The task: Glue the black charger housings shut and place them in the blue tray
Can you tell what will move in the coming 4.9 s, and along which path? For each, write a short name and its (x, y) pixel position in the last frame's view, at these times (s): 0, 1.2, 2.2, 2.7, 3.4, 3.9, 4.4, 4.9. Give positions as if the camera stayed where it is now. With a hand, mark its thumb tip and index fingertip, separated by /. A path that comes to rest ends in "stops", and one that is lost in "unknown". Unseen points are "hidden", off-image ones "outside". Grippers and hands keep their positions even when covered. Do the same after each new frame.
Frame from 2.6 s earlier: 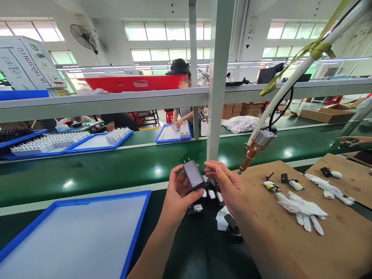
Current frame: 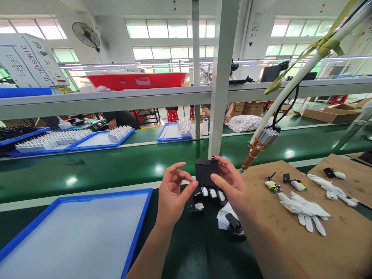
black charger housing: (206, 172) (206, 173) (206, 173) (204, 185) (79, 228) (38, 224) (39, 223) (41, 221)
left hand: (196, 181)/(185, 165) (198, 182)/(187, 163) (179, 171)/(182, 169) (198, 188)/(198, 174) (82, 230)/(80, 220) (44, 227)/(37, 224) (79, 204)/(68, 205) (129, 278)/(145, 251)
right hand: (213, 174)/(213, 158) (212, 174)/(212, 158) (212, 174)/(210, 159) (206, 180)/(201, 161) outside outside outside (246, 162)/(254, 148)

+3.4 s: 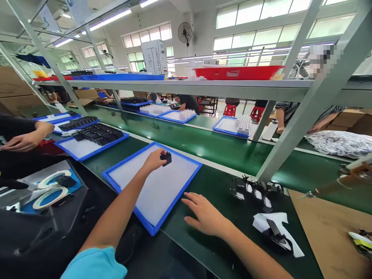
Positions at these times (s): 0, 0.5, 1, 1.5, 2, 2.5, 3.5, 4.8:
black charger housing: (166, 158) (147, 148) (150, 147) (152, 145) stops
black charger housing: (278, 236) (278, 236) (278, 236) (278, 236) (278, 236) (235, 206) (214, 210) (229, 216)
gold and silver glue dispenser: (347, 178) (347, 178) (347, 178) (358, 172) outside outside outside outside
left hand: (165, 161)/(165, 155) (148, 151)/(146, 148) (165, 147)/(160, 145) (179, 202)/(190, 195) (295, 270)/(283, 216) (235, 217)/(243, 188) (219, 220)/(224, 205) (229, 219)/(236, 207)
right hand: (184, 218)/(180, 199) (165, 247)/(164, 230) (195, 226)/(195, 203) (324, 184)/(349, 174) (337, 206)/(347, 203) (337, 236)/(350, 232) (298, 224)/(312, 216) (314, 216)/(338, 209)

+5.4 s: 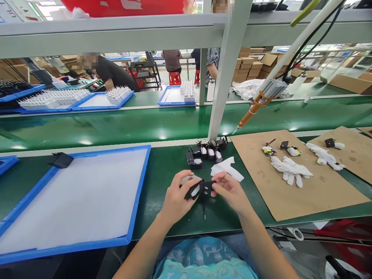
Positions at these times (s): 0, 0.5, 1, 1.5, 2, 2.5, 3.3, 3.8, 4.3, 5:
black charger housing: (196, 189) (193, 196) (186, 188) (185, 184) (191, 190) (191, 191) (192, 191) (191, 193) (184, 189) (183, 186)
gold and silver glue dispenser: (260, 101) (260, 101) (260, 101) (261, 117) (253, 144) (250, 142) (241, 139) (238, 141) (255, 143) (273, 148)
left hand: (196, 189)/(200, 180) (198, 197)/(198, 176) (195, 193)/(188, 185) (189, 188)/(186, 182) (193, 194)/(192, 183) (194, 195)/(192, 186) (195, 195)/(193, 184) (197, 197)/(193, 185) (188, 194)/(186, 183) (184, 188)/(190, 179)
right hand: (213, 184)/(212, 181) (195, 177)/(194, 175) unknown

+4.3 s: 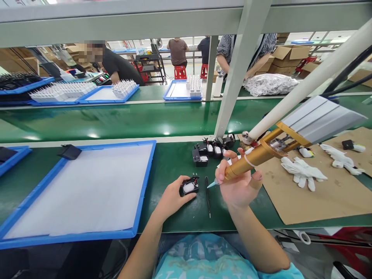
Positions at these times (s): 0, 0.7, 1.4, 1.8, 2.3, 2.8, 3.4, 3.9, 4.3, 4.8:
black charger housing: (189, 186) (190, 183) (191, 186) (194, 186) (194, 187) (194, 189) (189, 190) (185, 192) (118, 183) (115, 185)
gold and silver glue dispenser: (279, 143) (298, 150) (302, 148) (296, 148) (298, 146) (296, 146) (292, 145) stops
left hand: (193, 191)/(191, 180) (189, 185)/(196, 177) (196, 182)/(196, 179) (197, 188)/(196, 175) (197, 184)/(203, 176) (200, 191)/(200, 176) (185, 178)/(192, 169) (181, 184)/(182, 170) (123, 176)/(111, 164) (209, 171)/(193, 145)
right hand: (261, 169)/(237, 155) (271, 178)/(249, 163) (272, 177)/(251, 161) (272, 177)/(249, 163) (271, 175)/(249, 161) (271, 174)/(249, 160) (265, 172)/(251, 157) (264, 170)/(252, 156) stops

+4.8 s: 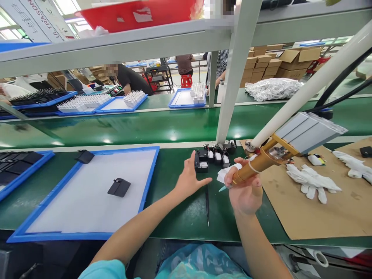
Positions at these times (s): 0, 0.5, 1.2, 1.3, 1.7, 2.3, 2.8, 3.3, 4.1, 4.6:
black charger housing: (201, 164) (189, 179) (187, 175) (189, 177) (186, 184) (201, 183) (204, 187) (203, 190) (187, 194) (188, 198)
gold and silver glue dispenser: (276, 151) (276, 150) (274, 150) (275, 151) (275, 148) (271, 144) (273, 145) (272, 145) (261, 148) (262, 149)
left hand: (208, 177)/(192, 150) (189, 187)/(196, 159) (192, 174)/(194, 171) (191, 172)/(192, 168) (191, 191)/(187, 168) (206, 187)/(202, 162) (207, 200)/(207, 166) (206, 198)/(209, 179) (190, 198)/(188, 187) (192, 204)/(190, 195)
right hand: (257, 176)/(245, 162) (256, 177)/(245, 164) (255, 176)/(245, 164) (255, 176)/(245, 164) (254, 176)/(245, 164) (221, 177)/(259, 168) (218, 174)/(263, 165) (223, 176)/(266, 163) (230, 177)/(219, 159) (228, 177)/(214, 164)

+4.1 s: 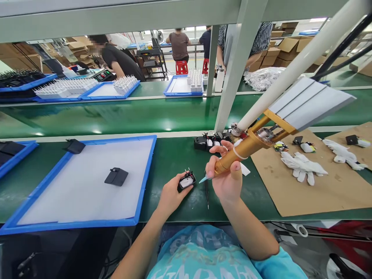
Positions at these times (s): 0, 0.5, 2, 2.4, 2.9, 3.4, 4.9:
left hand: (190, 185)/(187, 175) (193, 190)/(190, 182) (191, 186)/(187, 178) (185, 169)/(194, 166) (195, 178)/(194, 173) (194, 179)/(192, 173) (183, 168)/(187, 167)
right hand: (235, 161)/(222, 145) (233, 161)/(218, 150) (240, 153)/(222, 150) (231, 153)/(224, 153) (235, 154)/(229, 153) (236, 155)/(230, 155) (242, 153)/(234, 152)

